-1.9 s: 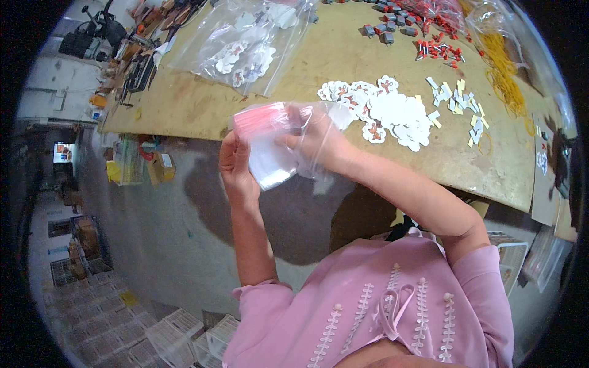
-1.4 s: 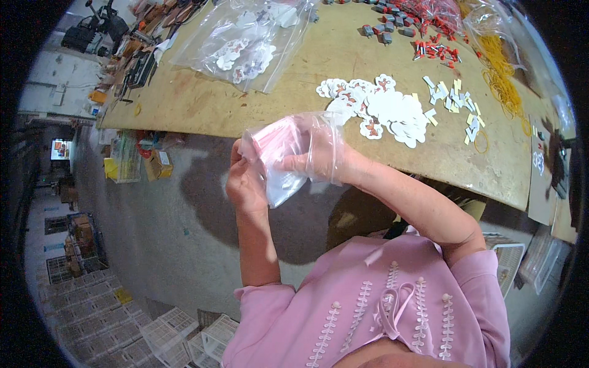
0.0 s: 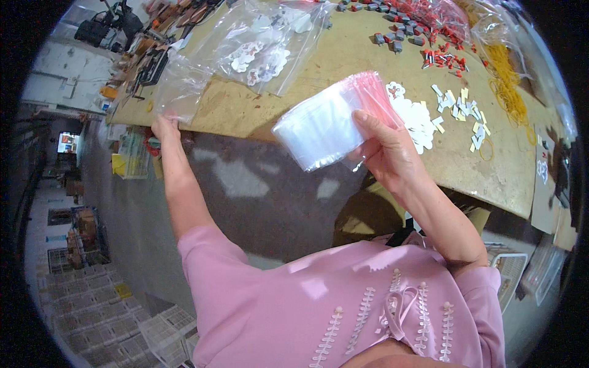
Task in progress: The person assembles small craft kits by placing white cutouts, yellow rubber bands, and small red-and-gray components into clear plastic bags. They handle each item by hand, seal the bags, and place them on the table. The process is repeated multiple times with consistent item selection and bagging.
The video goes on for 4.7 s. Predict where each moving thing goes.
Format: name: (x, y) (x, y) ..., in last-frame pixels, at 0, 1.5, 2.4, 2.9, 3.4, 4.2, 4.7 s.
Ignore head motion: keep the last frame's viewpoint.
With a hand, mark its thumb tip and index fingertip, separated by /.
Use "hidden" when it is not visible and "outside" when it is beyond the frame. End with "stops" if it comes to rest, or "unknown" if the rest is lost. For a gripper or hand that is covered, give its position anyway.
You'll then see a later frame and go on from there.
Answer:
stack of red-topped zip bags: (336, 121) (316, 65) stops
small clear zip bag: hidden (301, 66) (436, 204) (434, 204) (428, 221) (424, 212) (432, 208)
white cutout with purple figure: hidden hidden hidden hidden hidden (389, 108) (434, 198)
left hand: (158, 113)/(158, 112) (303, 85)/(304, 78) (422, 208)/(434, 203) (424, 202)/(432, 201) (413, 228)/(417, 224) (376, 107)/(382, 101) (420, 201)/(423, 196)
right hand: (356, 110)/(352, 101) (448, 190)/(441, 182) (444, 211)/(442, 220) (435, 212)/(437, 222) (432, 233)/(436, 223) (433, 232)/(434, 220) (434, 225)/(435, 212)

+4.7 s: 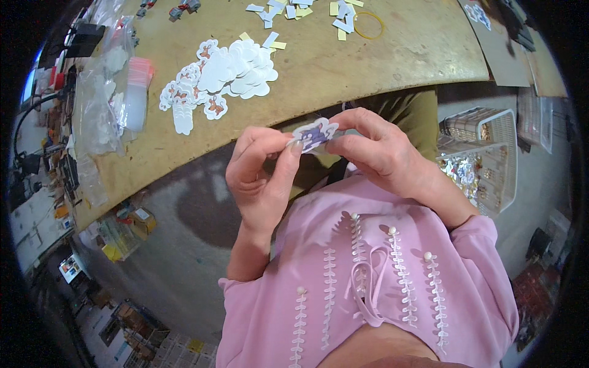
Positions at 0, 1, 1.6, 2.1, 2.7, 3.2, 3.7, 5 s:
small clear zip bag: (327, 143) (314, 159) (316, 152) (310, 149) (309, 153) (310, 156) (308, 150) (321, 142)
white cutout with purple figure: (314, 134) (310, 156) (304, 145) (306, 147) (310, 154) (311, 157) hidden hidden
white cutout with brown figure: hidden hidden hidden hidden (185, 119) (185, 119) (173, 122) (323, 142)
left hand: (298, 149)/(294, 145) (294, 164)/(293, 160) (291, 147)/(286, 141) (296, 156)/(292, 152) (304, 170)/(297, 150) (195, 128)/(183, 120) (174, 129)/(164, 118) (311, 153)/(312, 138)
right hand: (344, 160)/(332, 147) (333, 168)/(317, 161) (336, 169)/(317, 157) (336, 159)/(315, 154) (337, 160)/(321, 154) (340, 159)/(324, 154) (339, 157)/(324, 149) (336, 163)/(329, 149)

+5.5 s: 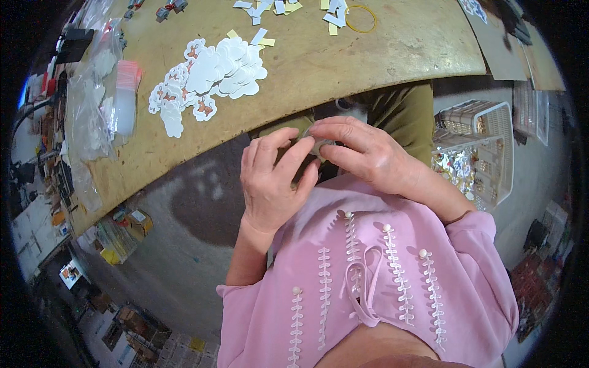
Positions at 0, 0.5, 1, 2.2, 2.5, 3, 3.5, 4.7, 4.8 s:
small clear zip bag: (318, 145) (336, 146) (340, 135) (332, 125) (333, 124) (330, 128) (332, 127) (339, 127) (344, 120)
small white and yellow adhesive strips: (262, 39) (262, 39) (282, 43) (322, 113) (328, 117) (311, 114) (335, 121) hidden hidden
small gray and red component: hidden hidden hidden hidden hidden hidden hidden (160, 19) (157, 31)
left hand: (307, 160)/(307, 142) (293, 105)/(290, 95) (277, 52)/(269, 46) (308, 115)/(300, 100) (312, 119)/(304, 107) (297, 120)/(286, 114) (316, 134)/(324, 116) (162, 20)/(156, 15) (161, 26)/(156, 24)
right hand: (334, 165)/(327, 148) (357, 162)/(351, 148) (360, 153)/(356, 140) (352, 146)/(351, 132) (349, 147)/(348, 133) (352, 145)/(348, 129) (348, 145)/(347, 129) (361, 145)/(355, 129) (365, 136)/(360, 124)

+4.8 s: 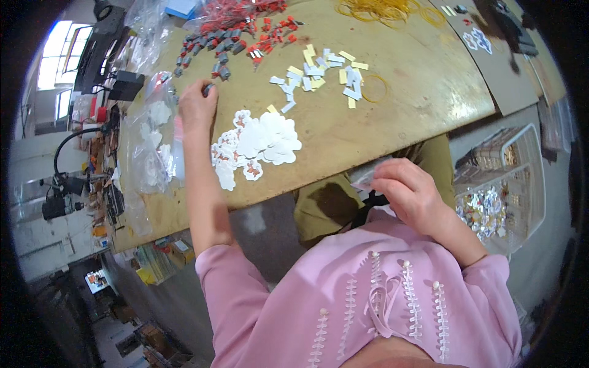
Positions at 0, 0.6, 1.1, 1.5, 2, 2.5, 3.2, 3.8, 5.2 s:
small clear zip bag: (365, 180) (366, 179) (371, 176) (386, 160) (387, 165) (390, 170) (391, 168) (389, 170) (393, 173)
small gray and red component: (207, 90) (363, 178) (374, 175) (391, 159) hidden hidden hidden hidden hidden
small red component: hidden hidden (246, 61) (314, 92) (391, 164) (388, 174) (389, 173) (388, 175) hidden
pair of yellow rubber bands: hidden hidden hidden hidden hidden hidden (398, 67) (398, 67) (376, 76)
left hand: (211, 86)/(206, 83) (356, 182)/(362, 170) (252, 65)/(245, 62) (312, 100)/(309, 91) (376, 140)/(381, 129) (355, 23)/(362, 15) (376, 25)/(380, 20) (362, 86)/(357, 78) (372, 64)/(369, 56)
right hand: (384, 193)/(378, 184) (376, 195)/(371, 184) (393, 186)/(388, 180) (403, 175)/(399, 167) (401, 186)/(399, 175) (402, 194)/(402, 179) (403, 193)/(404, 176) (400, 190)/(400, 178) (405, 189)/(405, 182)

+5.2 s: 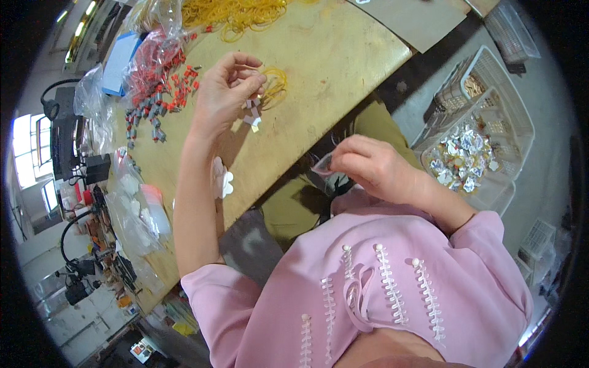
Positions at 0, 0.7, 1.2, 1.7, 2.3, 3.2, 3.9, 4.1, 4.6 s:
small clear zip bag: (324, 166) (315, 180) (301, 205) (297, 192) (298, 196) (299, 195) (309, 196) (326, 189) hidden
white cutout with purple figure: hidden hidden hidden hidden hidden (301, 205) (320, 195) (325, 193) hidden
yellow rubber band: (269, 90) (300, 175) (295, 185) (291, 194) (290, 195) (289, 195) hidden hidden hidden
pair of yellow rubber bands: (272, 84) (303, 167) (302, 178) (300, 189) (299, 189) (298, 190) hidden hidden hidden
left hand: (262, 77)/(259, 69) (303, 191)/(305, 180) (300, 212)/(297, 202) (296, 210)/(282, 189) (290, 192)/(286, 189) (275, 190)/(277, 186) (304, 192)/(299, 191) (309, 206)/(302, 207) (167, 206)/(156, 206)
right hand: (343, 176)/(339, 169) (319, 195)/(311, 185) (315, 214)/(306, 205) (312, 193)/(305, 191) (307, 191)/(299, 185) (307, 178)/(304, 174) (313, 186)/(311, 182) (337, 167)/(333, 169) (447, 120)/(449, 122)

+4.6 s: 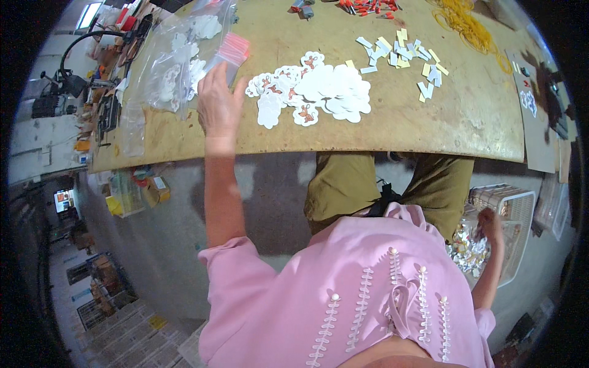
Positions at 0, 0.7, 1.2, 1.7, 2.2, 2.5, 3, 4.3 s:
small clear zip bag: (226, 61) (295, 112) (401, 172) (403, 171) (403, 169) (390, 185) (386, 185) (392, 172)
white figure cutout: hidden hidden hidden hidden hidden hidden (312, 84) (384, 171)
left hand: (235, 77)/(224, 68) (298, 128)/(303, 119) (378, 171)/(392, 160) (393, 175)/(391, 174) (386, 187)/(390, 185) (376, 199)/(376, 196) (305, 102)/(306, 82) (369, 174)/(375, 166)
right hand: (479, 213)/(479, 215) (437, 171)/(432, 176) (411, 174)/(410, 185) (400, 171)/(409, 185) (407, 171)/(407, 183) (396, 202)/(398, 186) (406, 204)/(403, 191) (396, 193)/(389, 180)

